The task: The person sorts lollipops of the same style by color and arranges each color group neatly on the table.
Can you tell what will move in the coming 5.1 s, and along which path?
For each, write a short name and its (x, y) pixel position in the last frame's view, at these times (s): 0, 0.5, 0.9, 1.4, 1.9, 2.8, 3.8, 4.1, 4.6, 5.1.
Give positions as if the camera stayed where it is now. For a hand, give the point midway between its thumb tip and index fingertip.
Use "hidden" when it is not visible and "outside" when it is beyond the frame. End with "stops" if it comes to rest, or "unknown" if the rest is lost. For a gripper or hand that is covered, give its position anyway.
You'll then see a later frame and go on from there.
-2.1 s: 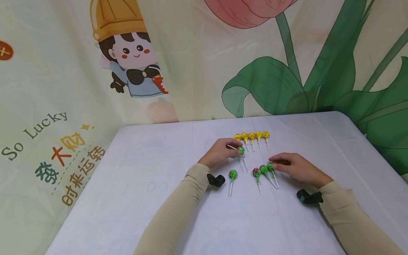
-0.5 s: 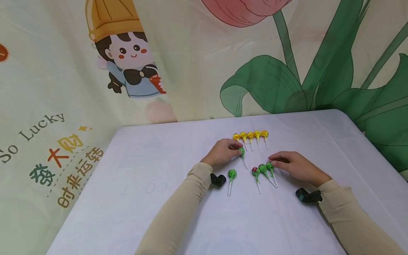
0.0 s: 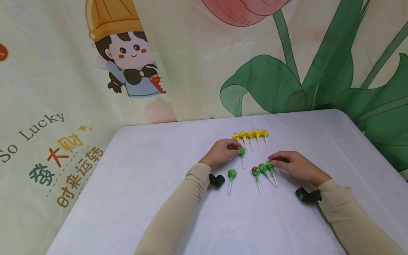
left hand: (230, 149) (229, 148) (221, 151) (218, 157) (220, 165) (222, 170) stops

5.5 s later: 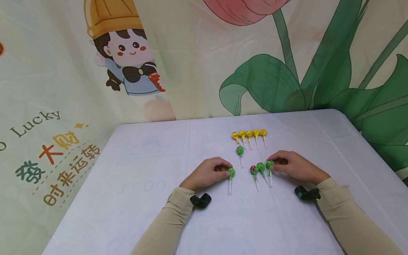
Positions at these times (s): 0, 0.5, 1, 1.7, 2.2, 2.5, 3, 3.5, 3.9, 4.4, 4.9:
green lollipop: (270, 167) (272, 164) (272, 162) (269, 153) (264, 147) (261, 146) (257, 145) (251, 146) (249, 147) (248, 149) (247, 151)
right hand: (257, 164) (257, 161) (257, 160) (255, 150) (250, 143) (248, 143) (244, 142) (239, 143) (238, 143) (236, 146) (235, 149)

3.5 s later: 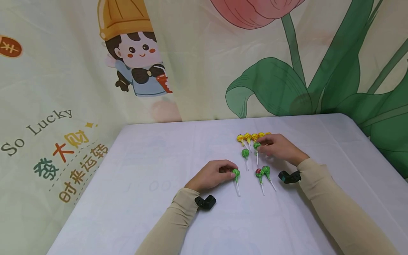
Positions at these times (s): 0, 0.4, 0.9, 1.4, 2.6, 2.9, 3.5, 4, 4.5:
green lollipop: (257, 148) (255, 149) (254, 151) (253, 153) stops
right hand: (245, 145) (244, 145) (242, 148) (241, 151) (241, 151) (245, 149) (252, 154) (255, 157) (255, 166)

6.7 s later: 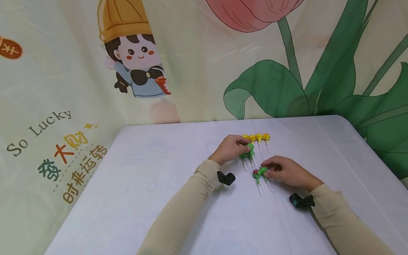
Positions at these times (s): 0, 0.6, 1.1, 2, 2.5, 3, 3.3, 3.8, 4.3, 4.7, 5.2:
green lollipop: (251, 149) (259, 145) (258, 148) (258, 151) stops
left hand: (239, 145) (247, 141) (247, 143) (247, 147) (247, 148) (248, 148) (249, 148) (249, 148) (249, 146) (245, 145) (238, 146)

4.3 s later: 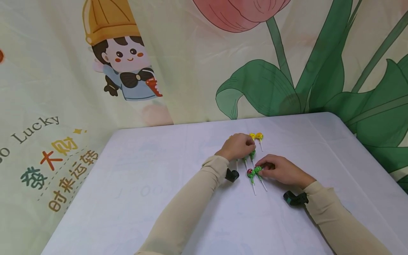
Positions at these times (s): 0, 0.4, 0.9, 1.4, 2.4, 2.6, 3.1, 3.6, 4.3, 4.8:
left hand: (243, 146) (238, 145) (231, 146) (231, 156) (239, 169) (239, 170) (240, 171) (240, 173) stops

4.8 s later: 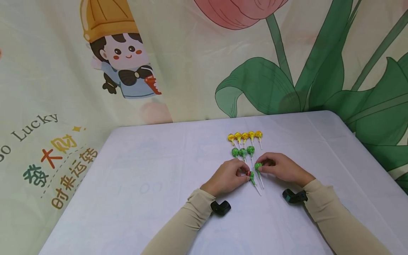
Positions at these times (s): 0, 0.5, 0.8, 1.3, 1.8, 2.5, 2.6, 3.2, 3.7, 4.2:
green lollipop: (259, 169) (260, 166) (261, 163) (263, 155) (259, 150) stops
right hand: (246, 166) (246, 162) (248, 160) (250, 152) (246, 147) stops

